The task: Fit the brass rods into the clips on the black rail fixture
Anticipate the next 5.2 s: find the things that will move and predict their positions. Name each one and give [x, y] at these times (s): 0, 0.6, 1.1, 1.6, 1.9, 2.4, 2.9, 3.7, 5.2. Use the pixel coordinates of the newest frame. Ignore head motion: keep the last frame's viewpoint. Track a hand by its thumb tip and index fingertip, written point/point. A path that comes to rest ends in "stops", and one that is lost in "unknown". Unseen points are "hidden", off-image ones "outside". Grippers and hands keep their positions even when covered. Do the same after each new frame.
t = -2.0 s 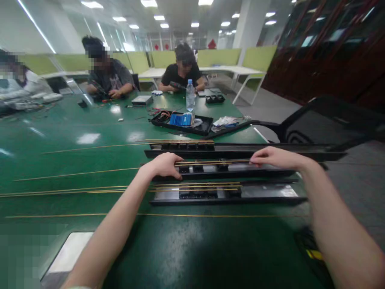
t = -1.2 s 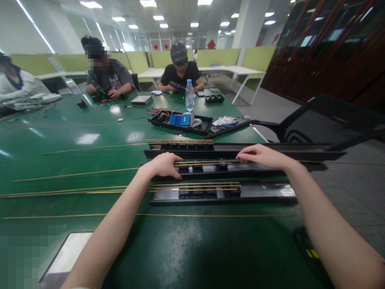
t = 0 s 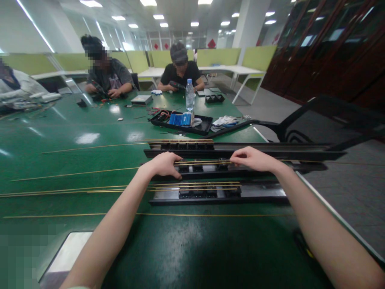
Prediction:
thin brass rod: [275, 162] [275, 162] [273, 163] [272, 163] [272, 162] [272, 162] [271, 161] [268, 160] [267, 161]
left hand: [181, 178]/[184, 165] [181, 179]/[184, 164] [180, 179]/[184, 164] [180, 179]/[183, 163] [180, 178]/[183, 163] [180, 178]/[183, 164] [180, 178]/[184, 164] [179, 173]/[182, 157] [178, 173]/[176, 167]
right hand: [230, 160]/[232, 166] [237, 160]/[239, 166] [240, 162]/[243, 166] [244, 161]/[246, 166] [246, 161]/[247, 165] [249, 157]/[248, 161] [221, 157]/[224, 161] [215, 160]/[216, 163] [215, 160]/[215, 163]

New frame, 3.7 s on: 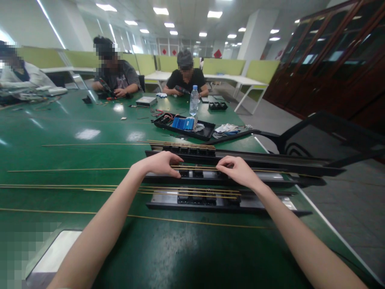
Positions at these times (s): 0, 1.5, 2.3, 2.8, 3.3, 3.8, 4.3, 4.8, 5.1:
left hand: [180, 177]/[183, 161] [179, 177]/[177, 170] stops
right hand: [217, 166]/[217, 170] [218, 167]/[217, 169] [219, 166]/[218, 167] [232, 162]/[233, 166] [228, 168]/[230, 173] [229, 168]/[231, 173] stops

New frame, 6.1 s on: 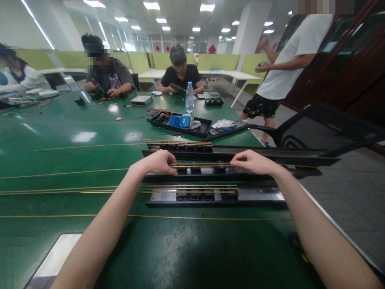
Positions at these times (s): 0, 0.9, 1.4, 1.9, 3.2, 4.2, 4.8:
right hand: [230, 164]/[233, 169] [232, 164]/[234, 169] [227, 155]/[225, 158] [209, 162]/[209, 164] stops

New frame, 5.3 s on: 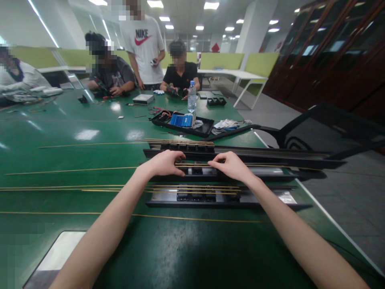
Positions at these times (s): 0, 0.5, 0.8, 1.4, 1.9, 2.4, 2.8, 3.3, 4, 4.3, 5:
left hand: [184, 175]/[186, 159] [194, 174]/[188, 163] stops
right hand: [208, 162]/[211, 167] [209, 162]/[211, 167] [209, 162]/[211, 167] [231, 164]/[232, 168] [231, 165]/[233, 169] [232, 164]/[234, 169] [236, 166]/[237, 170] [240, 165]/[242, 170] [248, 166]/[249, 170] [252, 168]/[249, 169] [229, 163]/[228, 167]

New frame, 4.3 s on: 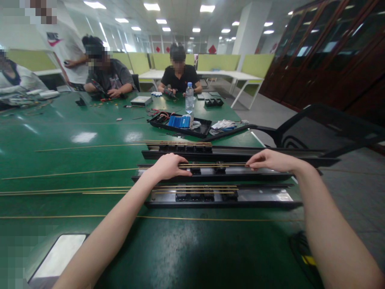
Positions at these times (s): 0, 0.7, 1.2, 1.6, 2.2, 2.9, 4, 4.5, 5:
thin brass rod: [256, 165] [254, 165] [247, 165] [244, 164] [243, 165] [243, 163] [252, 166] stops
right hand: [249, 167]/[246, 168] [226, 162]/[226, 166] [217, 165]/[227, 172] [217, 164]/[226, 172] [219, 166]/[226, 172] [220, 164]/[226, 171] [226, 163]/[229, 170] stops

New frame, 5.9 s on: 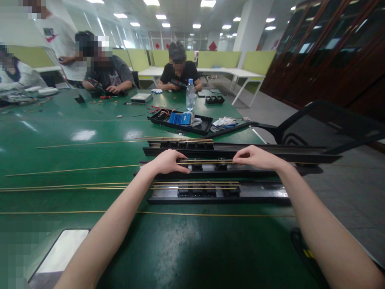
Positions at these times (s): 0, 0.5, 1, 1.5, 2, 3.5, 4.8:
right hand: [234, 162]/[235, 165] [234, 162]/[235, 164] [235, 162]/[236, 164] [239, 163]/[239, 164] [241, 164]/[239, 163] [226, 160]/[230, 167] [228, 160]/[232, 168]

